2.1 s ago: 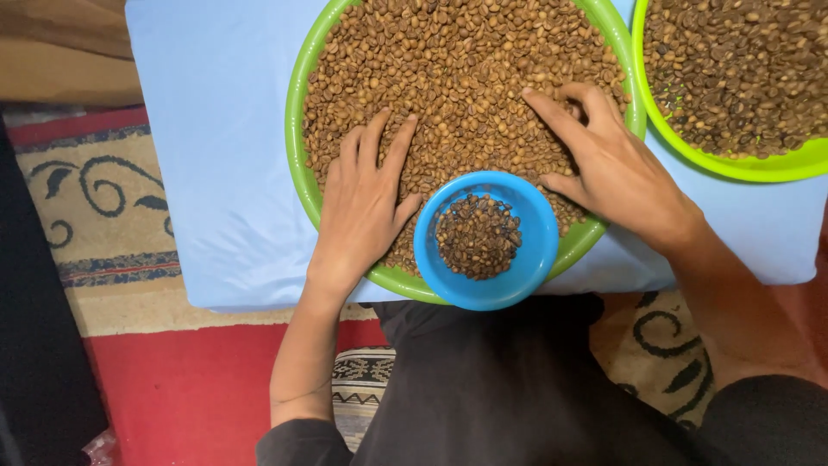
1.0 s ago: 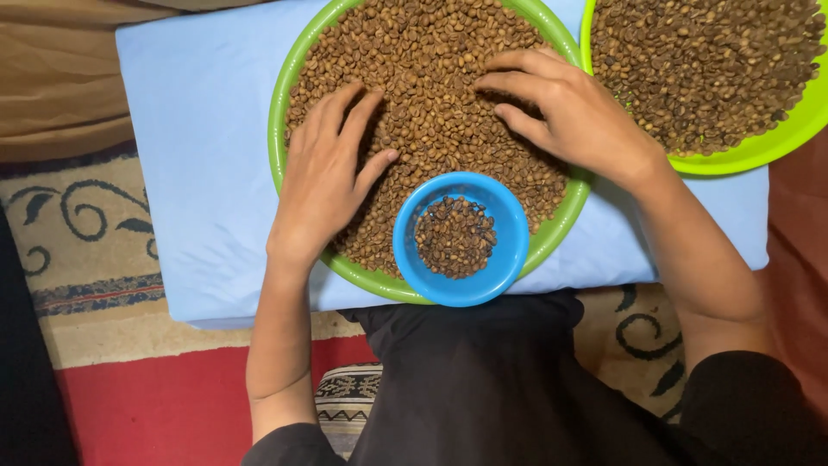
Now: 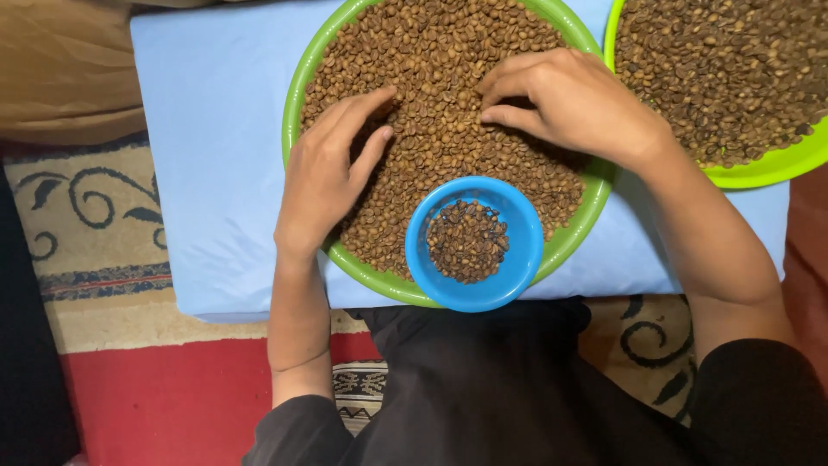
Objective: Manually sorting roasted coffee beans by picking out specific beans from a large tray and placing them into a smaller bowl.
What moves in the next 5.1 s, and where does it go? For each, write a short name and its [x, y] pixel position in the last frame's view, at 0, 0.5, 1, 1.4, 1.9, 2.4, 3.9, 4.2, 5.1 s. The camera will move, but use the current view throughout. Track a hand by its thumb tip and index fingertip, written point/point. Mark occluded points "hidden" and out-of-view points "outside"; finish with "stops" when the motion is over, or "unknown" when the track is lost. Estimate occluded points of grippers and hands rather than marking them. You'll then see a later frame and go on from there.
roasted coffee bean: hidden hidden hidden [425, 169] [444, 227] hidden hidden hidden hidden
roasted coffee bean: hidden hidden hidden hidden hidden hidden [407, 125] [439, 158] [462, 219]
roasted coffee bean: hidden hidden hidden hidden hidden hidden [461, 160] [479, 160] [490, 220]
left hand: [388, 135]/[388, 88] [338, 150]/[340, 129] [352, 133]/[354, 123] [353, 132]/[351, 122] [373, 138]/[369, 115] [377, 140]/[375, 127] [404, 135]/[400, 118] [438, 169]/[435, 150] [454, 238]/[461, 221]
right hand: [493, 119]/[492, 107] [387, 140]/[378, 120] [396, 138]/[396, 125] [438, 178]/[420, 160] [468, 244]/[445, 227] [413, 121]/[412, 109] [472, 168]/[462, 153] [489, 173]/[482, 142] [498, 234]/[492, 221]

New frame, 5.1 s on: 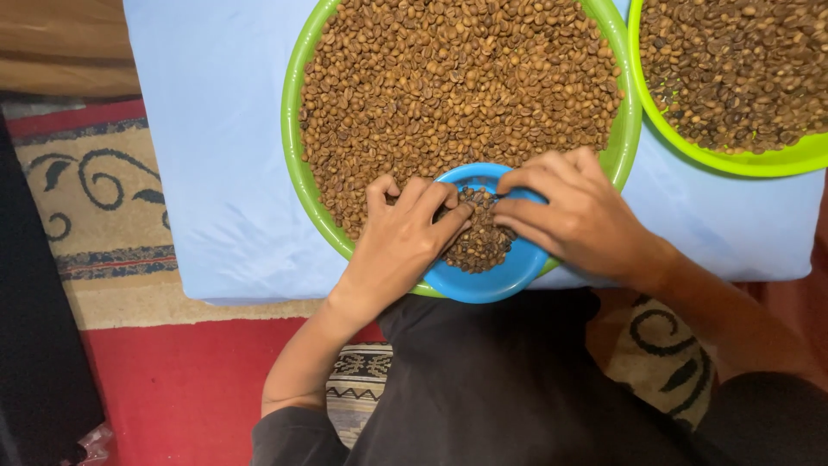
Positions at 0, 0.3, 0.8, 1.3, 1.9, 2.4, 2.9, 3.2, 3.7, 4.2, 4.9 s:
roasted coffee bean: hidden hidden hidden hidden hidden hidden [480, 144] [463, 188] hidden hidden hidden
roasted coffee bean: hidden hidden hidden hidden hidden hidden [515, 146] [518, 148] [499, 214] hidden hidden
left hand: [457, 222]/[465, 204] [461, 164]/[474, 143] [492, 132]/[489, 122] [487, 127]/[484, 118] [475, 141]/[474, 134] [491, 137]/[486, 134] [476, 150]/[472, 145] [452, 197]/[456, 195] [457, 232]/[449, 227] [464, 206]/[455, 198] [449, 133]/[438, 127]
right hand: [505, 218]/[498, 205] [546, 119]/[545, 98] [557, 139]/[558, 120] [556, 143]/[555, 124] [542, 143]/[542, 125] [566, 143]/[565, 124] [526, 153]/[520, 143] [526, 154]/[524, 144] [510, 233]/[496, 214] [517, 156]/[517, 146] [523, 136]/[520, 125]

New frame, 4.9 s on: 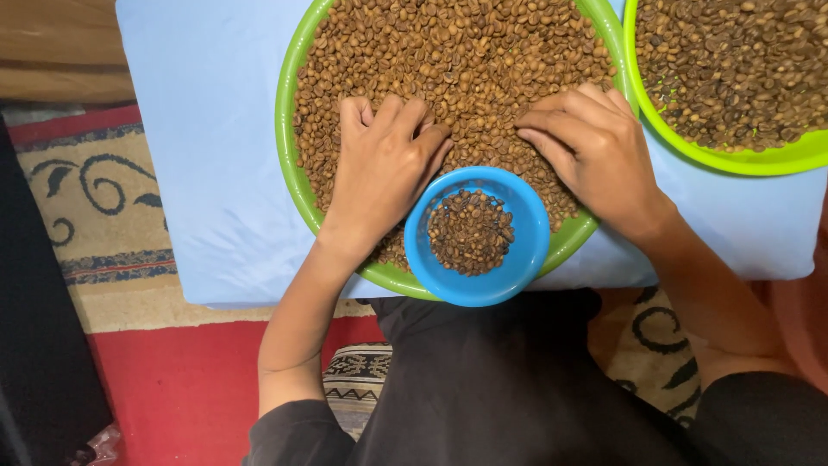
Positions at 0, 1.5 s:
left hand: [448, 135]/[438, 128] [467, 228]/[455, 191]
right hand: [524, 136]/[521, 125] [512, 212]/[503, 200]

